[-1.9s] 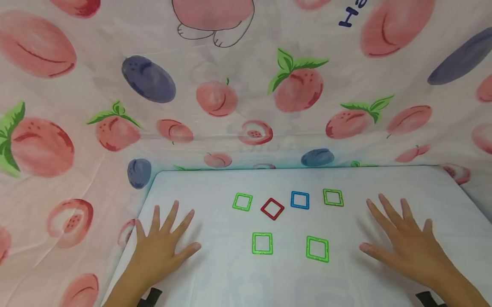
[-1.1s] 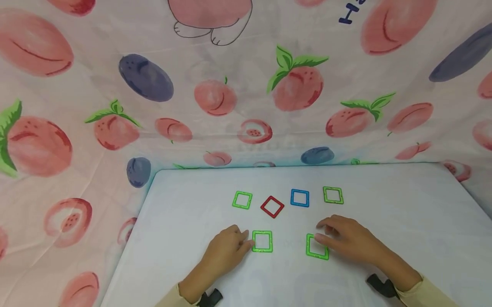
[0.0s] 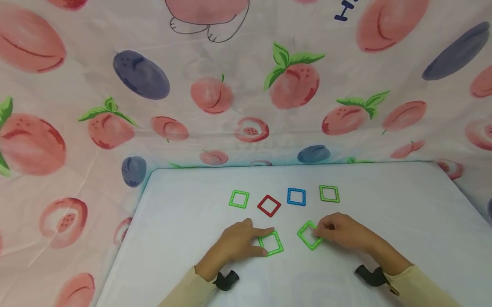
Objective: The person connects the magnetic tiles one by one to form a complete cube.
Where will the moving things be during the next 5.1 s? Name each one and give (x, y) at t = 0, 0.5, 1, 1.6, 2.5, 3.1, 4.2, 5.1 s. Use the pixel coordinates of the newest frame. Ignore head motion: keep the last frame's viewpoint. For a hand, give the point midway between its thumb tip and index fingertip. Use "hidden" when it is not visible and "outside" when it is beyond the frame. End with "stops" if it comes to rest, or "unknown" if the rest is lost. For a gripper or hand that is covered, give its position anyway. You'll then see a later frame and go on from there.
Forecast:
green square magnetic tile: (311, 235) (299, 233) (288, 233) (280, 236) (275, 232) (270, 233) (266, 234) (265, 234)
red square magnetic tile: (268, 206) (268, 206) (268, 206) (268, 206) (268, 206) (268, 206) (272, 209) (280, 217)
left hand: (272, 241) (269, 242) (270, 242) (271, 244) (270, 225) (266, 233) (261, 241) (263, 241)
right hand: (318, 235) (302, 234) (290, 234) (282, 238) (280, 234) (274, 231) (274, 217) (283, 220)

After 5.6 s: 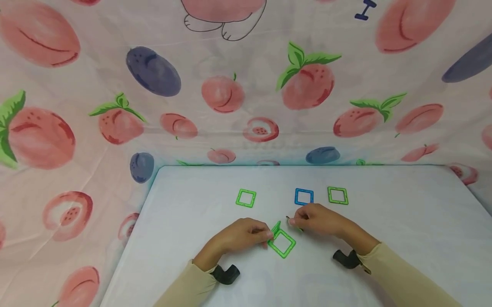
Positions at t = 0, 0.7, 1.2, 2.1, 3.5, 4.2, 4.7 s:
green square magnetic tile: (274, 231) (274, 231) (274, 231) (269, 245) stops
red square magnetic tile: (294, 223) (288, 230) (288, 229) (278, 231) stops
blue square magnetic tile: (304, 197) (304, 197) (304, 197) (304, 197) (301, 207) (294, 238) (291, 238)
left hand: (272, 239) (272, 239) (272, 239) (273, 233) stops
right hand: (296, 226) (290, 228) (290, 227) (282, 229) (303, 216) (292, 235) (289, 235)

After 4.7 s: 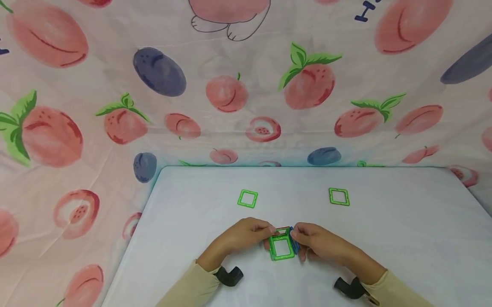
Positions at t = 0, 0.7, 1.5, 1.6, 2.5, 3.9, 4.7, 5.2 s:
green square magnetic tile: (271, 246) (271, 248) (282, 252) (282, 252) (289, 254) (288, 257) stops
red square magnetic tile: (281, 232) (280, 232) (278, 233) (277, 233) (277, 241) (277, 243) stops
blue square magnetic tile: (295, 240) (293, 238) (290, 228) (290, 228) (288, 229) (287, 231) (289, 231) (286, 235)
green and red square magnetic tile: (339, 196) (339, 196) (339, 196) (339, 196) (339, 196) (311, 243) (301, 244) (299, 247)
right hand: (292, 238) (294, 246) (293, 230) (293, 229) (315, 204) (309, 240) (300, 242) (291, 212)

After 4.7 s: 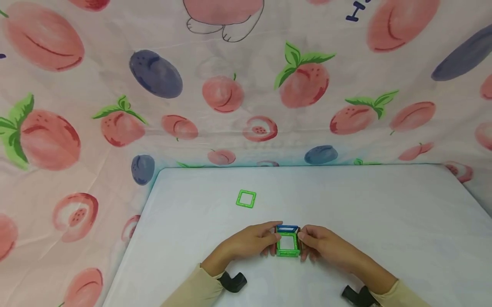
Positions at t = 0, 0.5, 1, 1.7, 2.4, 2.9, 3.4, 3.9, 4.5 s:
green square magnetic tile: (246, 199) (246, 199) (251, 201) (305, 214) (286, 236) (288, 236) (287, 241) stops
left hand: (283, 229) (283, 233) (282, 232) (281, 231) (280, 226) (279, 241) (277, 246) stops
right hand: (299, 239) (290, 210) (262, 204) (307, 226) (291, 249) (299, 238) (296, 240) (289, 232) (299, 245)

